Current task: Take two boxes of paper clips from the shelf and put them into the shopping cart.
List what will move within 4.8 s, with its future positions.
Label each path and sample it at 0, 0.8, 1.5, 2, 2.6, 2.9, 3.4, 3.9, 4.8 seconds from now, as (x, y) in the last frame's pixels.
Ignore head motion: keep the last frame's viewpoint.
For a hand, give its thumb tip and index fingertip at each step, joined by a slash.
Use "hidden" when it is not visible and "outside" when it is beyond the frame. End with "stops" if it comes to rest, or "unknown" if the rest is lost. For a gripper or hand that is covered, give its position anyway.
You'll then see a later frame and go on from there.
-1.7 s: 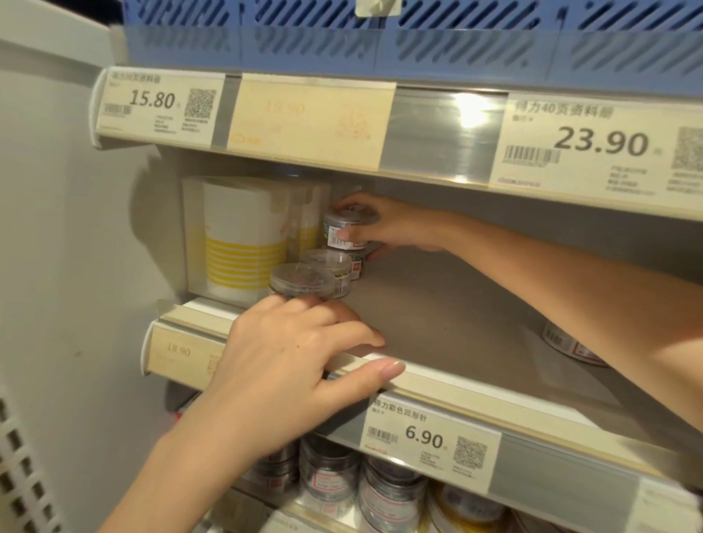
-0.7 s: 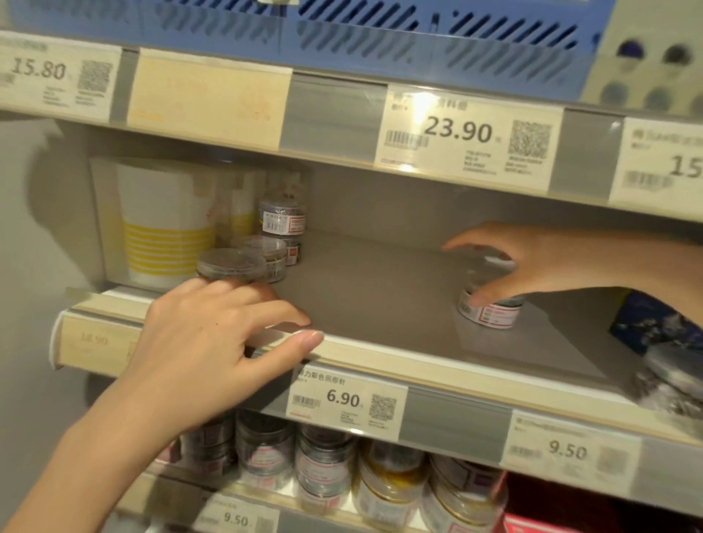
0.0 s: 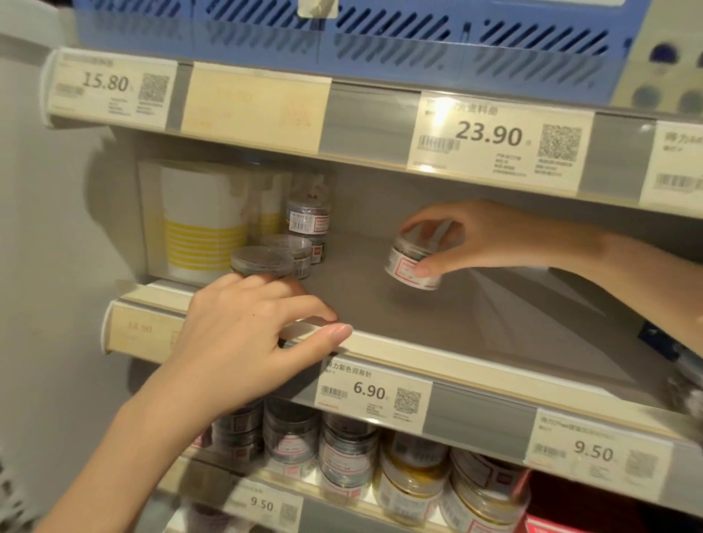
clear round tub of paper clips with red and white label: (415, 264) (292, 229) (289, 227) (285, 227) (285, 227) (285, 227) (285, 227) hidden hidden
left hand: (351, 314)/(335, 324) (349, 317)/(335, 322) (352, 315)/(334, 320) (349, 316)/(333, 323) (347, 326)/(347, 300) (362, 336)/(357, 296) (471, 474)/(472, 369) outside unknown
right hand: (410, 268)/(395, 234) (264, 224)/(285, 202) (311, 234)/(299, 206) (310, 240)/(295, 196) (343, 279)/(334, 221) (377, 306)/(367, 246) (551, 513)/(525, 375) outside unknown

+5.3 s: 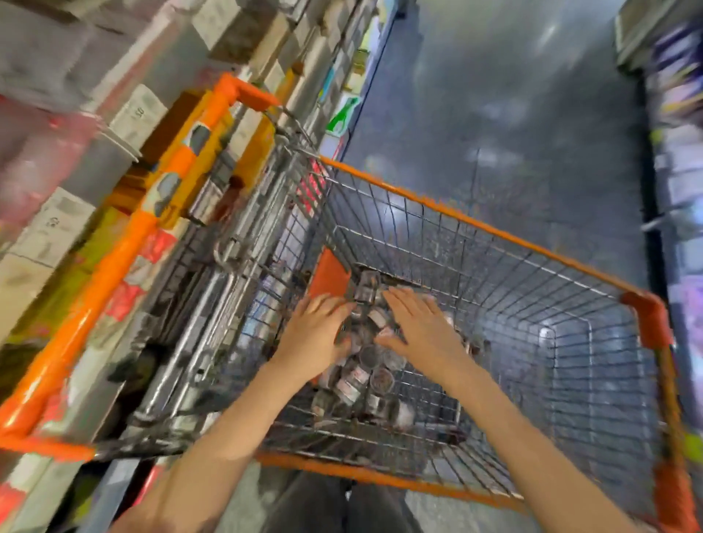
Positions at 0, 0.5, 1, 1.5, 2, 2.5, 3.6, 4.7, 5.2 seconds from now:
clear round tub of coloured paper clips: hidden (385, 335) (385, 335) (385, 334) (380, 341) (372, 351) (363, 353) hidden hidden
clear round tub of silver paper clips: hidden hidden (392, 352) (392, 352) (392, 352) (392, 352) (395, 356) (382, 350) (374, 349)
left hand: (351, 332)/(354, 296) (365, 346)/(369, 319) (366, 349)/(370, 326) (358, 355)/(362, 322) (368, 364)/(372, 321) (370, 368)/(366, 336) (369, 368)/(364, 337) (385, 374)/(374, 339) (375, 371)/(368, 339)
right hand: (375, 332)/(384, 284) (384, 345)/(390, 313) (390, 351)/(394, 331) (382, 347)/(391, 328) (376, 356)/(381, 324) (379, 365)/(379, 332) (397, 370)/(391, 343) (383, 366)/(379, 338) (400, 358)/(400, 331)

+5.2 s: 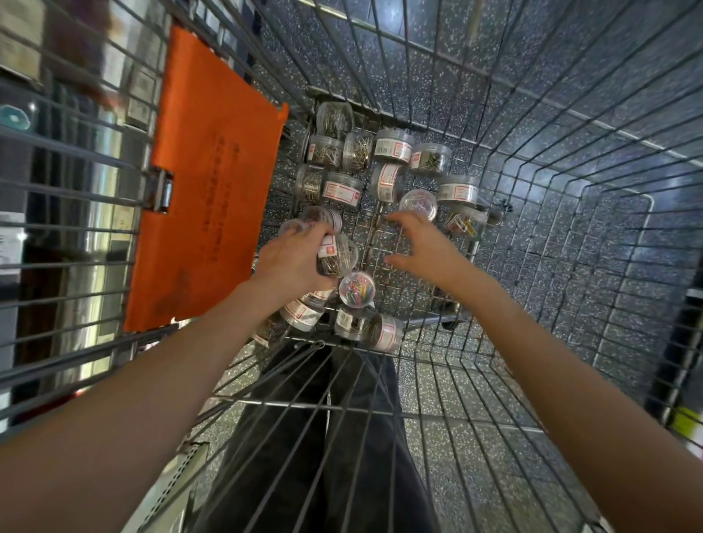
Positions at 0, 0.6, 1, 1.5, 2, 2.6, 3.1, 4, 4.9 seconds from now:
clear round tub of silver paper clips: (336, 254) (336, 254) (335, 257) (324, 248) (257, 247) hidden hidden hidden hidden
clear round tub of coloured paper clips: (417, 206) (413, 212) (408, 224) (396, 228) (342, 205) hidden hidden hidden hidden
left hand: (342, 285)/(332, 231) (342, 282)/(335, 227) (338, 285)/(335, 227) (342, 282)/(324, 217) (312, 290)/(263, 213) unknown
right hand: (383, 260)/(386, 213) (412, 234)/(412, 187) (405, 244)/(406, 199) (391, 253)/(390, 201) (350, 237)/(323, 148) unknown

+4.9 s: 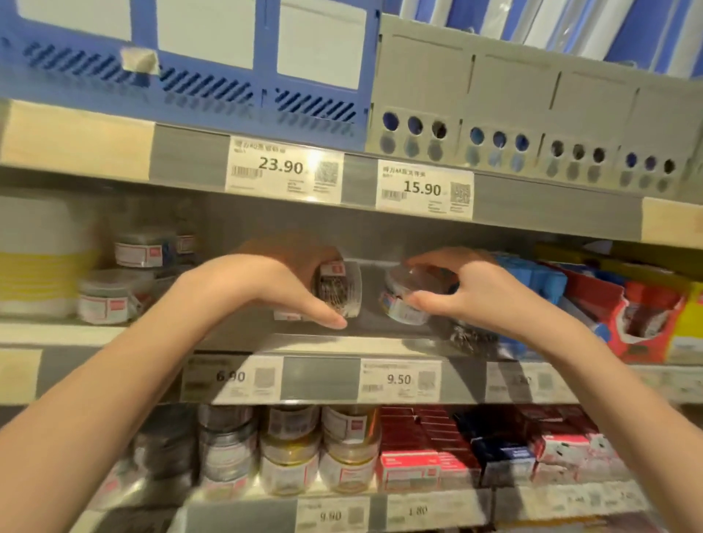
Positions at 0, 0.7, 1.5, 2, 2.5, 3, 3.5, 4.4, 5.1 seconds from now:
clear round tub of coloured paper clips: (288, 312) (289, 314) (297, 311) (297, 311) (297, 311) (297, 311) (297, 311) (297, 311) (296, 283)
clear round tub of silver paper clips: (337, 289) (337, 301) (340, 291) (358, 303) (380, 306) (425, 310) (449, 303) (438, 307) (438, 307)
clear round tub of coloured paper clips: (410, 295) (400, 296) (377, 288) (376, 296) stops
left hand: (352, 327)/(309, 288) (349, 337)/(340, 280) (360, 320)/(374, 273) (370, 321)/(364, 288) (385, 325)/(388, 289) (436, 323)/(446, 290) (433, 309)/(479, 293) (318, 272)/(339, 246) (213, 303)/(226, 305)
right hand: (403, 293)/(401, 261) (391, 294)/(383, 268) (373, 284)/(361, 268) (419, 283)/(406, 271) (457, 305)/(448, 287) (490, 314)/(472, 307) (494, 313)/(474, 308) (407, 299)/(398, 288) (288, 299)/(288, 263)

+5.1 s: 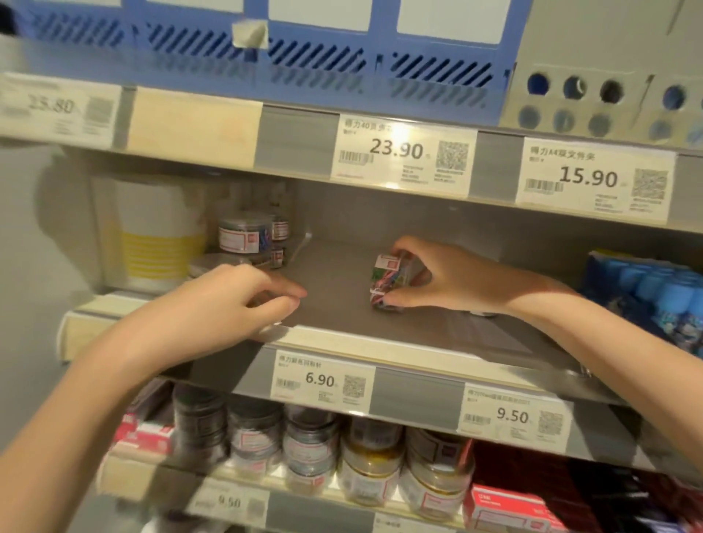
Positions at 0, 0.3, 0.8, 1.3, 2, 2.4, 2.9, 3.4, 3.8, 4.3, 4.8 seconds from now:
clear round tub of coloured paper clips: (389, 282) (358, 275) (329, 283) (279, 243) (223, 249) stops
clear round tub of coloured paper clips: (481, 311) (481, 311) (481, 311) (481, 311) (481, 311) (481, 311) (481, 311) (466, 293) (391, 280) (319, 262) (307, 258)
left hand: (305, 298)/(316, 299) (291, 295)/(287, 306) (259, 297)/(277, 300) (254, 298)/(277, 300) (263, 289)/(271, 320) (255, 297)/(278, 303) (303, 296)/(302, 324) (325, 298)/(313, 328) (319, 300)/(310, 333) stops
right hand: (379, 298)/(380, 257) (354, 291)/(340, 245) (322, 289)/(310, 261) (272, 255)/(264, 223) (211, 254)/(206, 221) (222, 254)/(215, 216) (427, 273)/(416, 254) (475, 304)/(454, 274) (398, 289)/(380, 259) (333, 276)/(313, 255) (321, 274)/(299, 243)

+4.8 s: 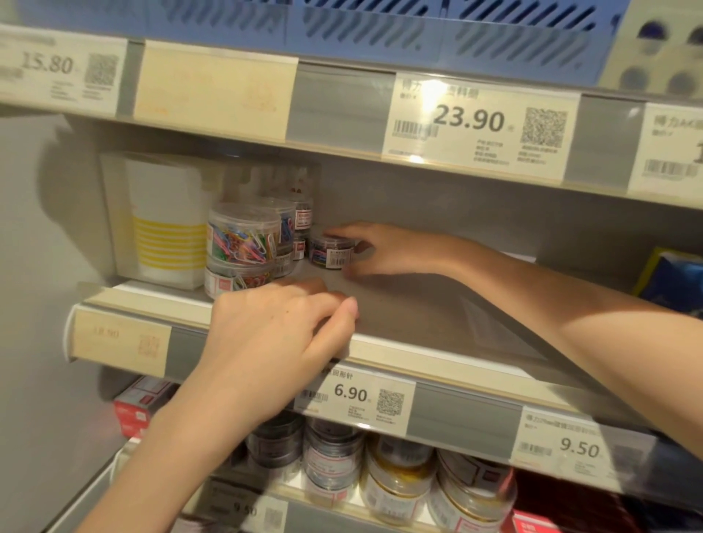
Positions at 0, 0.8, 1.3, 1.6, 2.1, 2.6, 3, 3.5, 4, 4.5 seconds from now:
left hand: (349, 297)/(338, 333) (355, 298)/(338, 333) (436, 360)/(426, 322) (599, 465)/(573, 387) outside unknown
right hand: (347, 269)/(323, 234) (366, 286)/(352, 238) (482, 347)/(460, 287) (679, 506)/(623, 384) unknown

